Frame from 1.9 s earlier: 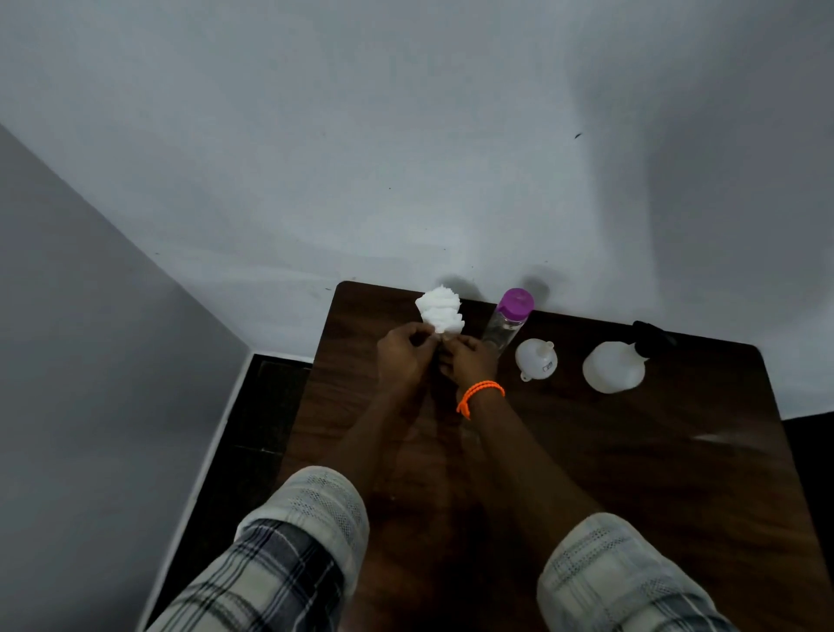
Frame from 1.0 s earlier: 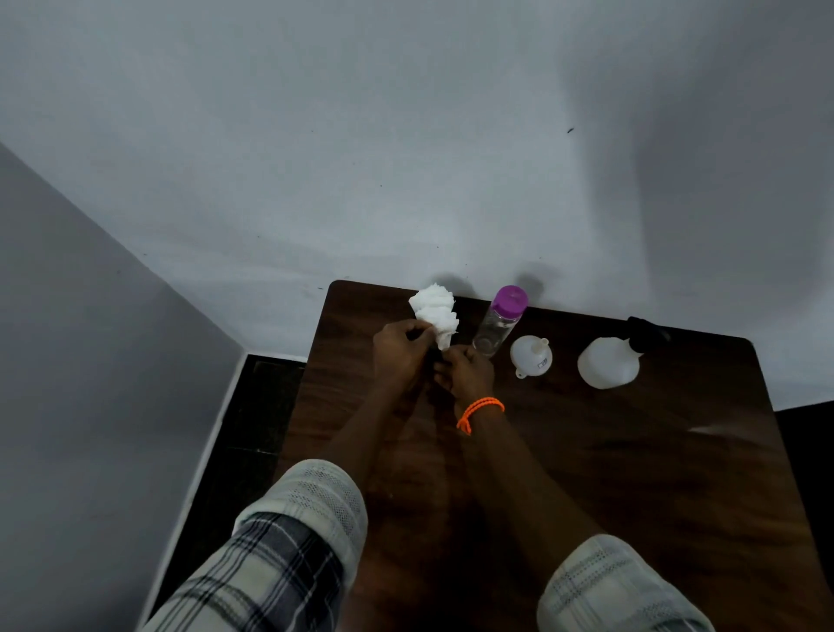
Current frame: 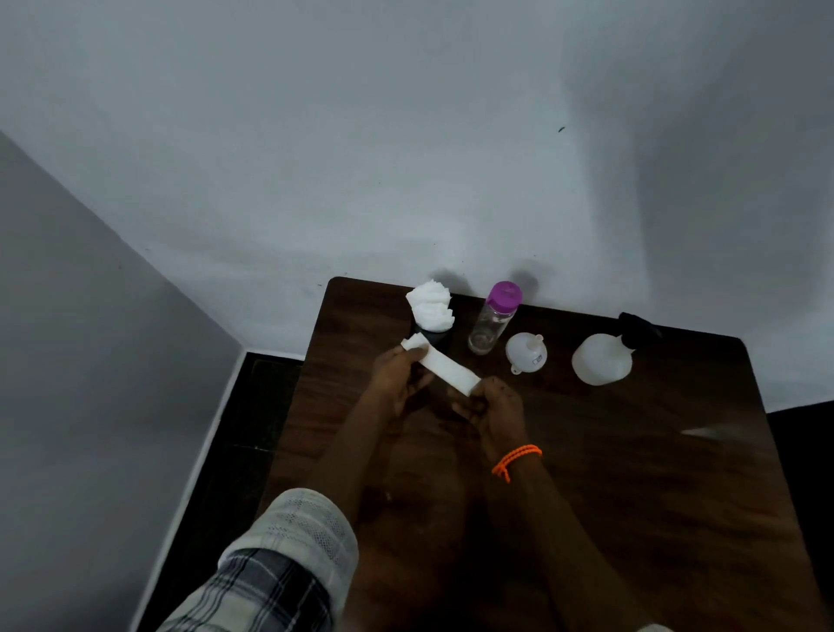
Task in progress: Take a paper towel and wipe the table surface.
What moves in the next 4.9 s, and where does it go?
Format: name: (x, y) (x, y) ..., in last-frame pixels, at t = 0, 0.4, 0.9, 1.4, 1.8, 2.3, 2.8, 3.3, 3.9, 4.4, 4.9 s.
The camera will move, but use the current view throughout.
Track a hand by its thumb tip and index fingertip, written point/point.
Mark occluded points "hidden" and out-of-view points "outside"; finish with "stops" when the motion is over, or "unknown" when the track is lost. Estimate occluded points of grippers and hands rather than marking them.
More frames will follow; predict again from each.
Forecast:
folded white paper towel: (442, 365) (401, 369) (401, 356) (349, 365) (321, 420) (288, 515) (277, 590) (343, 588) (379, 451) (413, 362) (440, 377)
left hand: (428, 350)/(427, 347) (371, 384)/(367, 362) (390, 380)/(392, 356) (329, 383)/(336, 372) (302, 452)/(310, 438) (270, 557)/(279, 528) outside/(269, 611) outside/(335, 616) (361, 497)/(356, 484) (400, 376)/(399, 359) (422, 401)/(419, 392)
right hand: (473, 394)/(475, 396) (425, 405)/(431, 385) (393, 396)/(400, 367) (348, 400)/(351, 369) (322, 467)/(324, 429) (309, 583)/(308, 557) outside/(300, 620) outside/(357, 605) (398, 505)/(386, 473) (418, 401)/(415, 378) (446, 415)/(443, 387)

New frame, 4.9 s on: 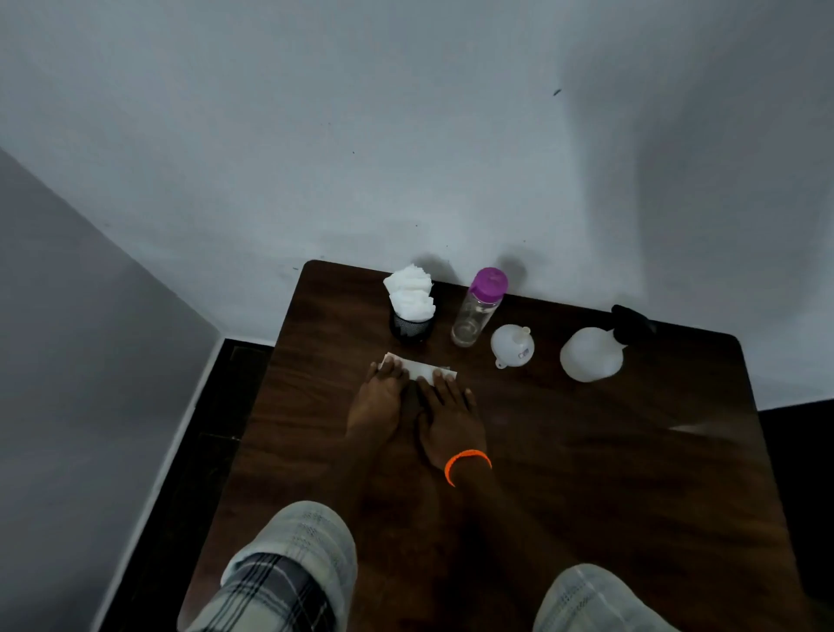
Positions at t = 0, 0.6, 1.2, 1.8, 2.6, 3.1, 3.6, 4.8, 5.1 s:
folded white paper towel: (420, 370) (413, 473) (436, 587) (467, 450) (464, 351) (494, 384) (534, 383) (507, 540) (555, 594)
left hand: (399, 395)/(398, 384) (388, 519)/(393, 501) outside/(417, 602) (450, 481)/(449, 446) (451, 380)/(446, 360) (481, 414)/(484, 379) (526, 422)/(520, 390) (473, 627)/(470, 577) outside
right hand: (424, 411)/(423, 380) (425, 531)/(417, 491) outside/(446, 604) (471, 497)/(468, 462) (463, 384)/(466, 361) (497, 421)/(499, 394) (549, 407)/(544, 386) (521, 599)/(516, 553) outside/(563, 607)

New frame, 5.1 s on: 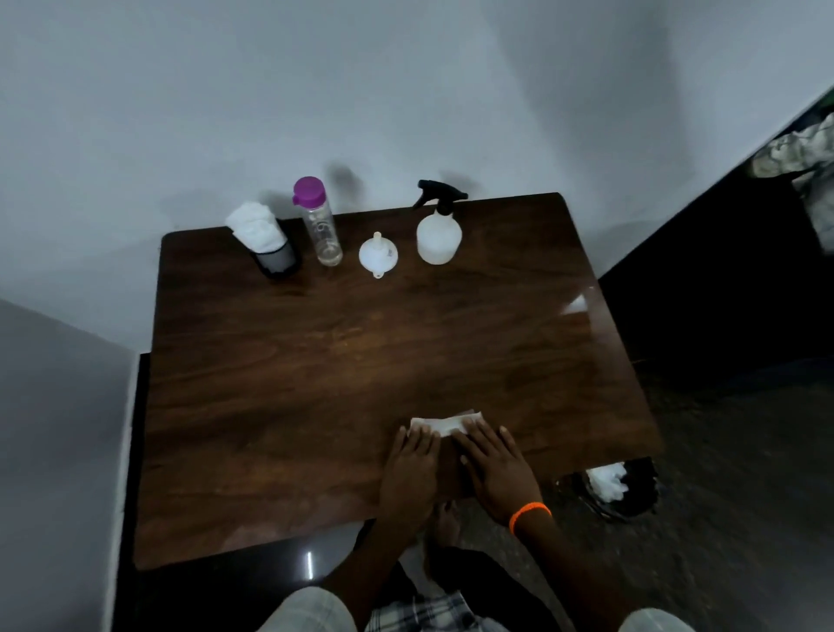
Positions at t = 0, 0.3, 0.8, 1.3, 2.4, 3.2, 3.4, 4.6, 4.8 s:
folded white paper towel: (446, 425) (465, 389) (443, 292) (445, 268) (499, 341) (505, 355) (504, 313) (514, 343) (487, 367)
left hand: (439, 487)/(422, 472) (451, 434)/(440, 430) (436, 322)/(431, 291) (443, 293)/(437, 278) (483, 363)/(488, 341) (492, 379)/(493, 351) (499, 336)/(491, 314) (493, 368)/(500, 340) (467, 390)/(472, 359)
right hand: (466, 461)/(456, 432) (480, 424)/(473, 401) (451, 317)/(450, 298) (460, 288)/(455, 271) (510, 372)/(509, 350) (513, 387)/(512, 371) (515, 337)/(512, 321) (514, 374)/(520, 355) (480, 404)/(489, 383)

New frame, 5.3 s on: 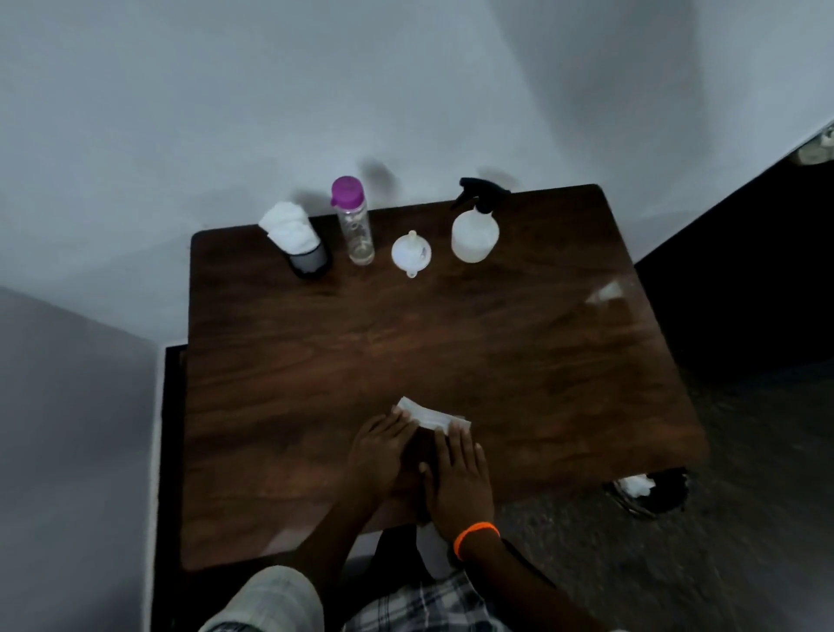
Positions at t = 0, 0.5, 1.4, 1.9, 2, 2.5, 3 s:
folded white paper towel: (433, 417) (383, 441) (373, 430) (439, 403) (463, 400) (602, 442) (750, 508)
left hand: (422, 470)/(411, 444) (358, 468)/(360, 440) (386, 430)/(371, 415) (433, 398)/(433, 395) (458, 397)/(459, 394) (603, 438)/(598, 436) (728, 506)/(731, 506)
right hand: (424, 468)/(438, 441) (414, 461)/(415, 440) (379, 443)/(375, 430) (449, 405)/(451, 400) (467, 406)/(469, 399) (603, 454)/(610, 443) (747, 524)/(764, 518)

